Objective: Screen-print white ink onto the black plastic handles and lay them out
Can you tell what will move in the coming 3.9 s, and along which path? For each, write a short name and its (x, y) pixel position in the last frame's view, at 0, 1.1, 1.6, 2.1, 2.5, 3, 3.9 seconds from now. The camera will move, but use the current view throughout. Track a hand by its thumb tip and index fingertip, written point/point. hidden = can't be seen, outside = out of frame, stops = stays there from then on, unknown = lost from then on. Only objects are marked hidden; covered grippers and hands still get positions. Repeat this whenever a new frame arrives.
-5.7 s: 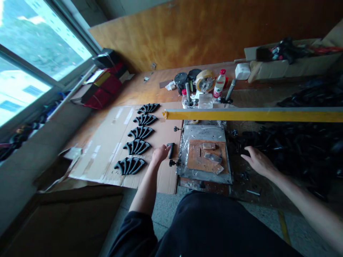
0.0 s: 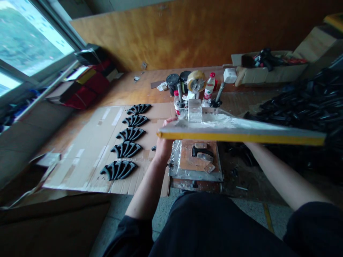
aluminium screen-printing frame: (220, 130) (229, 114) (229, 114) (211, 152) (206, 152) (206, 153) (225, 117)
small ink-covered squeegee: (195, 111) (195, 111) (195, 111) (195, 111) (195, 130) (202, 147) (196, 125)
black plastic handle: (203, 151) (149, 154) stops
black plastic handle: hidden (223, 137) (198, 153) hidden hidden hidden (147, 159)
left hand: (165, 120)/(177, 120) (152, 155)/(151, 156) (158, 136)/(159, 135) (174, 144)/(180, 143) (183, 157)/(179, 149) (182, 156)/(179, 151) (164, 118)/(177, 117)
right hand: (228, 120)/(226, 123) (226, 143)/(225, 139) (204, 151)/(196, 150) unknown

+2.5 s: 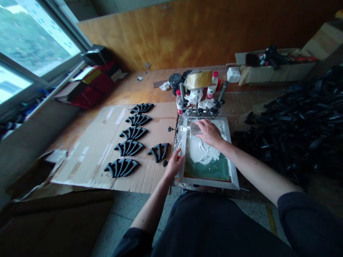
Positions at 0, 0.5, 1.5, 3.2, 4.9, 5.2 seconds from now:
aluminium screen-printing frame: (208, 152) (208, 153) (228, 117) (213, 151) (209, 155) (227, 120)
small ink-covered squeegee: (196, 129) (204, 147) (198, 104) stops
left hand: (184, 156)/(181, 149) (184, 156)/(181, 150) (166, 117)/(179, 116) (174, 140)/(181, 140) (179, 147)/(181, 144) (168, 116)/(178, 114)
right hand: (199, 134)/(196, 126) (207, 152)/(204, 154) (223, 133)/(223, 135) unknown

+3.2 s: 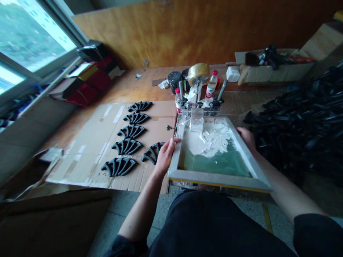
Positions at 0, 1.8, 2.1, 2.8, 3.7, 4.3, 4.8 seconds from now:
aluminium screen-printing frame: (211, 150) (208, 154) (225, 119) (216, 109) stops
black plastic handle: hidden hidden (202, 150) (149, 164) stops
left hand: (173, 139)/(180, 139) (178, 146)/(180, 143) (166, 114)/(176, 112) (150, 161)/(157, 166) (158, 160)/(155, 156) (162, 157)/(157, 152) (162, 157)/(157, 153)

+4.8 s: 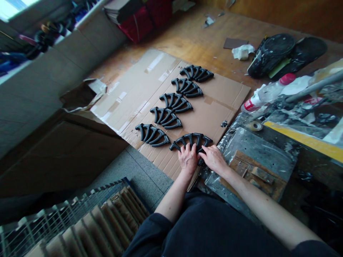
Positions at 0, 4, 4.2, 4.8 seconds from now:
black plastic handle: (207, 142) (254, 95) stops
black plastic handle: (199, 141) (247, 91) stops
black plastic handle: (191, 140) (243, 90) stops
black plastic handle: (183, 142) (241, 89) stops
black plastic handle: (176, 146) (239, 90) stops
black plastic handle: hidden outside (339, 246) (337, 247)
left hand: (199, 153)/(195, 145) (200, 142)/(199, 137) (201, 142)/(201, 138) (259, 146)/(253, 136)
right hand: (200, 153)/(202, 147) (320, 215)/(316, 213) (272, 190)/(277, 195) (277, 193)/(275, 185)

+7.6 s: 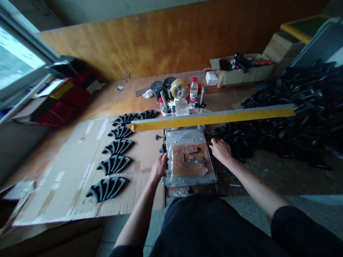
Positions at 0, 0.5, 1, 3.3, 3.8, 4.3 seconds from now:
aluminium screen-printing frame: (204, 119) (204, 119) (198, 157) (207, 118) (207, 118) (197, 157)
black plastic handle: (163, 151) (152, 161) stops
black plastic handle: (213, 139) (194, 155) hidden (144, 158) (144, 167) (144, 167)
black plastic handle: hidden hidden hidden (222, 141) (189, 158) hidden
left hand: (167, 154)/(170, 161) (159, 140)/(160, 145) (167, 155)/(171, 152) (152, 158)/(155, 163) (153, 137)/(159, 142) (168, 158)/(169, 153)
right hand: (209, 148)/(210, 147) (199, 154)/(194, 153) (215, 135)/(215, 132) (220, 147)/(222, 143) (194, 155)/(189, 154) (213, 133)/(211, 130)

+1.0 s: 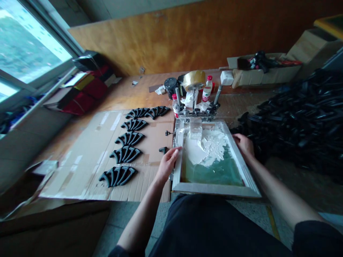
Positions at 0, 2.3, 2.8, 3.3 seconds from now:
aluminium screen-printing frame: (209, 156) (224, 117) (224, 117) (207, 156)
black plastic handle: hidden (155, 151) (158, 159) (158, 159)
black plastic handle: hidden (235, 142) (202, 155) hidden
left hand: (178, 150)/(181, 148) (162, 152)/(164, 157) (165, 131)/(169, 137) (179, 154)/(179, 149)
right hand: (227, 136)/(228, 133) (230, 148)/(233, 145) (203, 154)/(199, 152) (225, 133)/(224, 131)

